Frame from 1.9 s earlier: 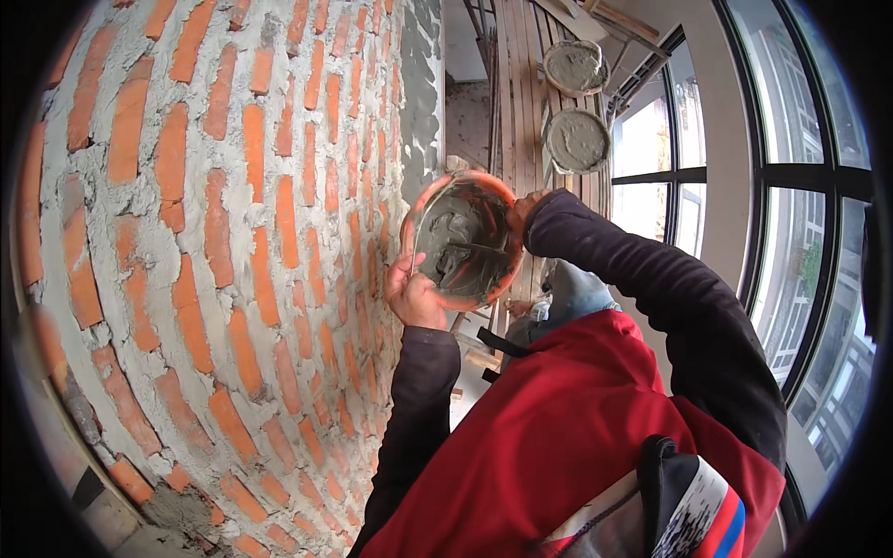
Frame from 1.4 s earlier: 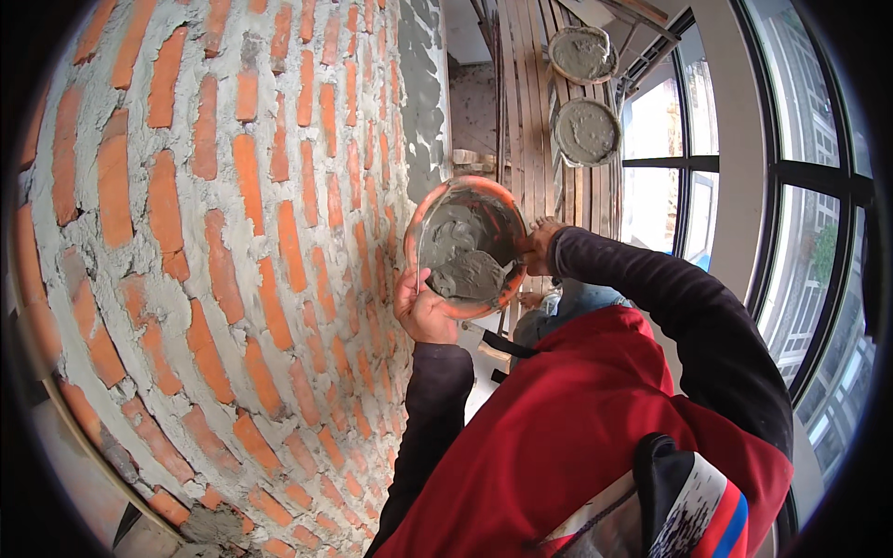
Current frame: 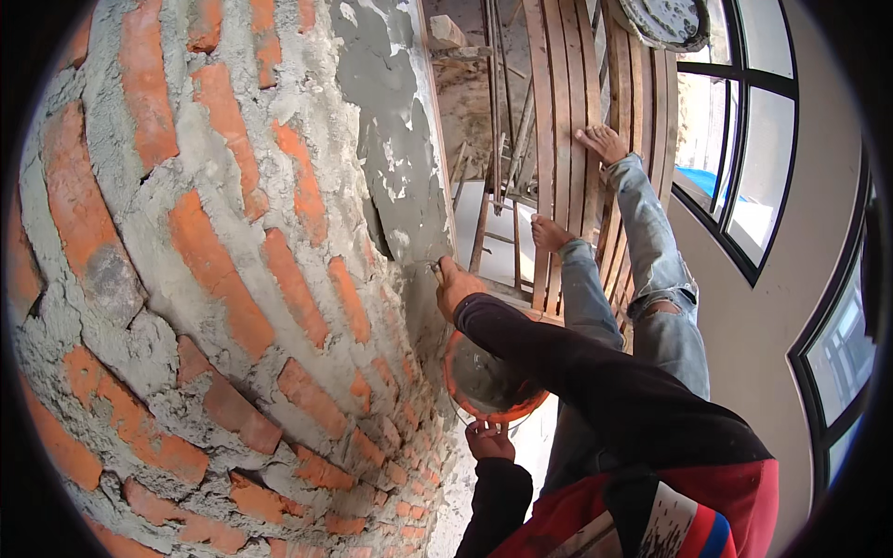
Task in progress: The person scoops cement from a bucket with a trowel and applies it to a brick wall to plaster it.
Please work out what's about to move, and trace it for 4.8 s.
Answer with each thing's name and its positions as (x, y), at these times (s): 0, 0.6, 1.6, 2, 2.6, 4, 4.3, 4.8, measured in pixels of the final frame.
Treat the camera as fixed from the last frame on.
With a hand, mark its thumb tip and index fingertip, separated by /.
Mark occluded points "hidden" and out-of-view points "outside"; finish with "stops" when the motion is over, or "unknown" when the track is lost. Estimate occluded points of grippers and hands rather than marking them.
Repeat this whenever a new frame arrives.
orange plastic bucket: (491, 374) (496, 362) (536, 226) (587, 87) (592, 62) (580, 52) stops
trowel with wooden handle: (391, 243) (416, 236) (688, 69) (703, 36) (670, 21) (658, 53) outside (679, 23)
left hand: (484, 426)/(475, 421) (499, 423)/(481, 414) (521, 301)/(508, 289) (567, 144)/(560, 130) (586, 114)/(576, 99) (562, 92)/(561, 82) (563, 88)/(560, 77) (564, 82)/(560, 68)
right hand: (443, 281)/(444, 268) (453, 276)/(454, 257) (713, 132)/(714, 117) (726, 65)/(726, 66) (675, 35)/(677, 42) (695, 102)/(690, 85) (745, 27)/(741, 21) (701, 51)/(703, 49)

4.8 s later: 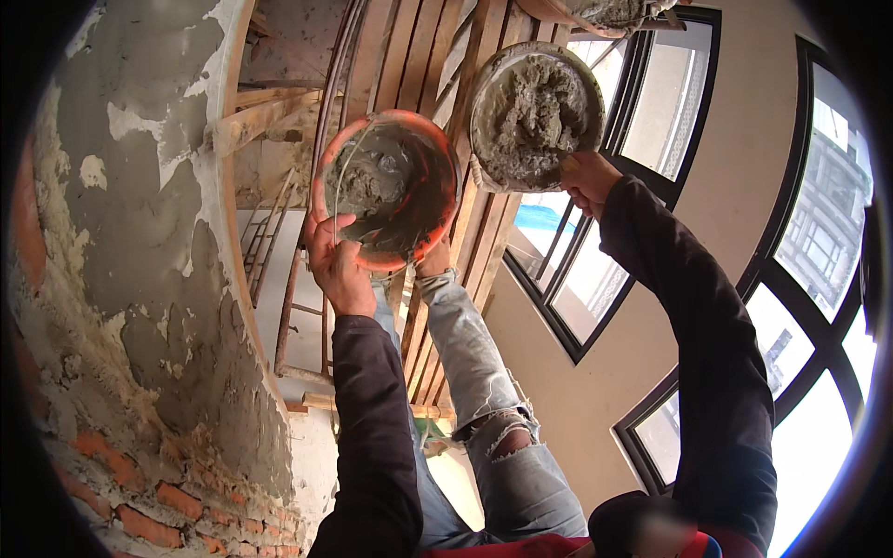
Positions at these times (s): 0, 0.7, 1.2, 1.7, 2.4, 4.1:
trowel with wooden handle: (550, 142) (459, 212) (390, 213) (396, 221) (415, 175) (452, 195)
left hand: (351, 245)/(350, 222) (348, 249)/(324, 210) (345, 254)/(321, 214) (349, 251)/(324, 213) (357, 257)/(331, 216) (349, 243)/(323, 200)
right hand: (563, 184)/(567, 183) (495, 290)/(490, 271) (425, 255)/(423, 236) (438, 245)/(438, 234) (447, 199)/(452, 185) (496, 286)/(495, 264)

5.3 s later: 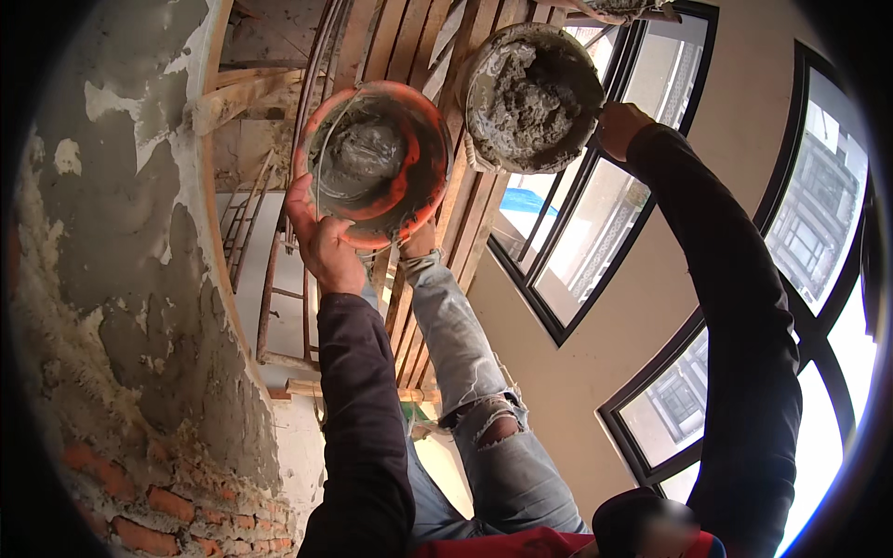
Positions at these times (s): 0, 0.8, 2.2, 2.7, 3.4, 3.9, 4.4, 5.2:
orange plastic bucket: (373, 165) (376, 161) (352, 181) (365, 171) (364, 168) (372, 162) (377, 167) (383, 161)
trowel with wooden handle: (575, 128) (530, 119) (371, 191) (395, 154) (363, 193) (360, 196) (403, 185) (412, 148)
left hand: (342, 222)/(314, 175) (340, 221)/(309, 171) (335, 240)/(296, 185) (351, 233)/(316, 186) (342, 227)/(303, 176) (345, 228)/(317, 176) (349, 201)/(318, 157) (348, 201)/(317, 166)
right hand: (605, 131)/(610, 128) (530, 168)/(537, 164) (401, 231)/(407, 226) (419, 213)/(425, 199) (413, 226)/(412, 203) (401, 228)/(405, 203) (428, 228)/(433, 224) (423, 232)/(423, 228)

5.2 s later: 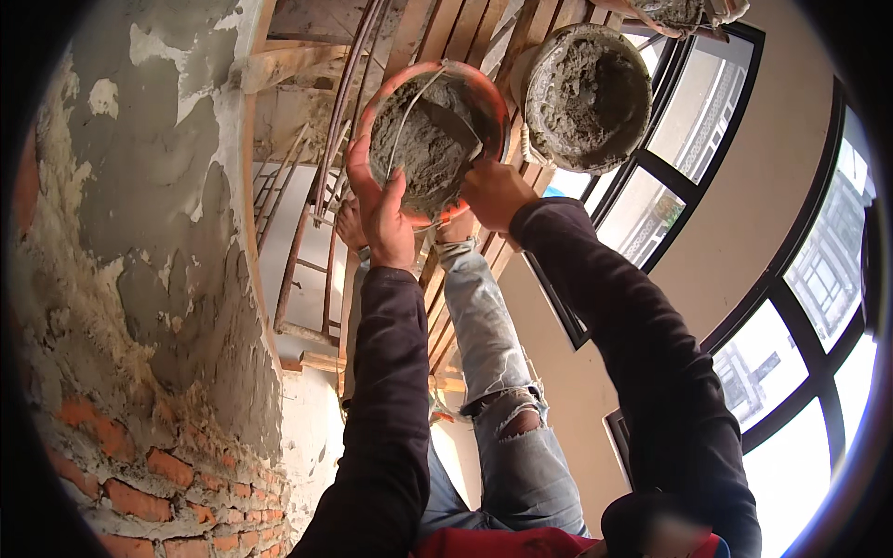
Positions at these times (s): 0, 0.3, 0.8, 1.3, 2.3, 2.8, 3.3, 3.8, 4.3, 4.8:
orange plastic bucket: (433, 142) (422, 147) (422, 153) (420, 151) (430, 145) (432, 145) (430, 143) (420, 150) stops
trowel with wooden handle: (458, 134) (453, 130) (484, 122) (444, 147) (636, 123) (586, 125) (600, 140) (477, 169) (431, 182) (448, 136)
left hand: (395, 178)/(364, 141) (386, 183)/(358, 144) (397, 186)/(362, 149) (385, 183)/(354, 142) (393, 186)/(362, 142) (394, 188)/(363, 144) (384, 183)/(356, 140) (386, 195)/(364, 155) (388, 204)/(354, 157) (394, 203)/(360, 158)
right hand: (462, 218)/(461, 214) (461, 201)/(468, 203) (497, 178)/(503, 168) (457, 194)/(468, 202) (658, 175)/(663, 176) (580, 155)/(588, 165) (597, 177)/(596, 187) (504, 245)/(506, 224) (458, 227)/(453, 218) (478, 189)/(480, 182)

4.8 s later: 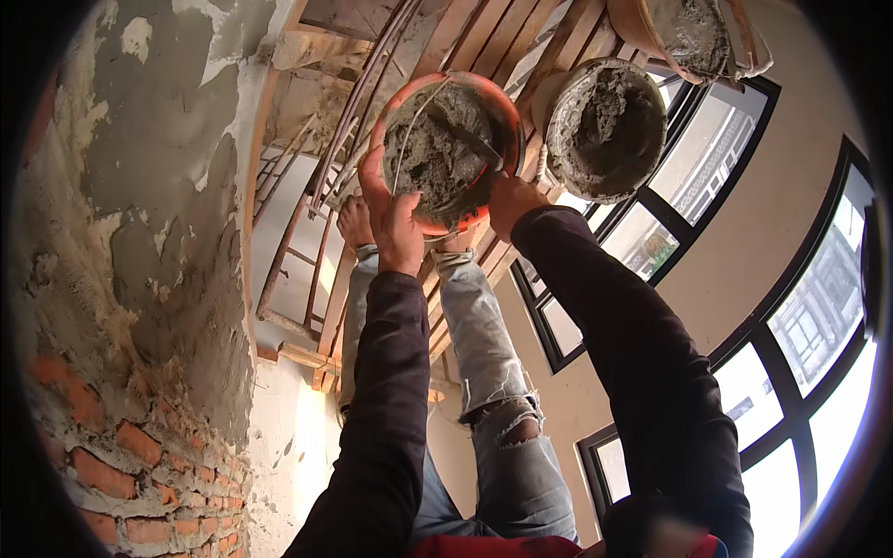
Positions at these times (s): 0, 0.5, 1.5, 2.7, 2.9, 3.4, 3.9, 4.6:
trowel with wooden handle: (474, 145) (458, 192) (658, 144) (603, 159) (599, 169) (610, 193) (615, 164) (633, 155)
left hand: (417, 201)/(389, 150) (413, 180)/(395, 138) (405, 197)/(378, 144) (416, 194)/(392, 145) (414, 192)/(390, 142) (406, 190)/(383, 140) (405, 193)/(384, 141) (408, 198)/(381, 145)
right hand: (495, 202)/(497, 196) (500, 243)/(496, 225) (690, 198)/(689, 189) (609, 191)/(609, 198) (601, 166)/(594, 177) (649, 205)/(631, 209) (660, 178)/(641, 177) (654, 184)/(667, 199)

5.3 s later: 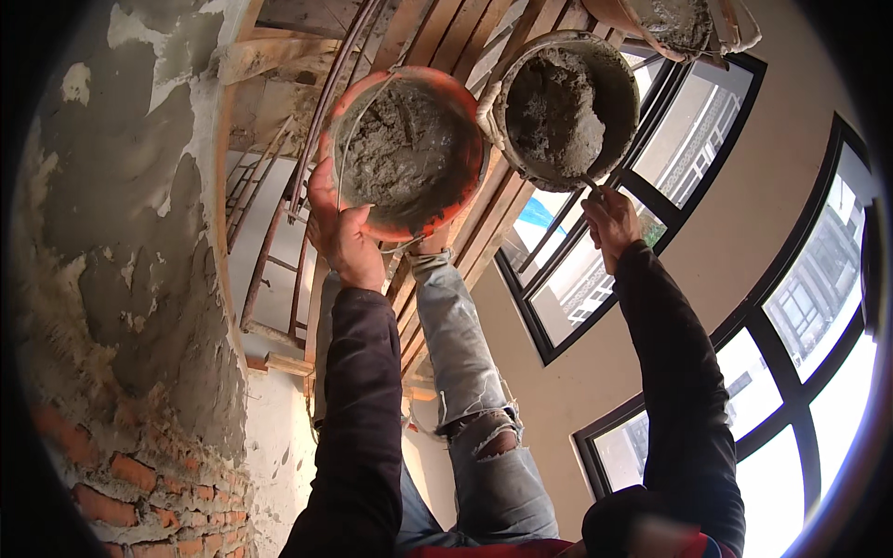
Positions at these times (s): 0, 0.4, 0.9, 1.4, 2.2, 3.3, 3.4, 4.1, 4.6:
orange plastic bucket: (403, 153) (396, 159) (392, 178) (367, 204) (301, 399) (339, 383) (339, 378) (350, 432) (359, 408)
trowel with wooden handle: (583, 160) (482, 191) (404, 203) (433, 156) (315, 354) (332, 376) (335, 374) (327, 400) (362, 379)
left hand: (361, 209)/(331, 155) (351, 217)/(332, 173) (360, 238)/(344, 198) (390, 255)/(397, 236) (328, 420)/(336, 421) (370, 407)/(372, 391) (370, 402)/(373, 384) (345, 438)/(347, 429) (397, 414)/(391, 405)
right hand: (587, 204)/(585, 209) (506, 274)/(507, 252) (441, 243)/(438, 224) (465, 199)/(464, 184) (370, 375)/(353, 364) (332, 379)/(327, 371) (335, 375)/(328, 369) (321, 407)/(315, 400) (368, 382)/(364, 376)

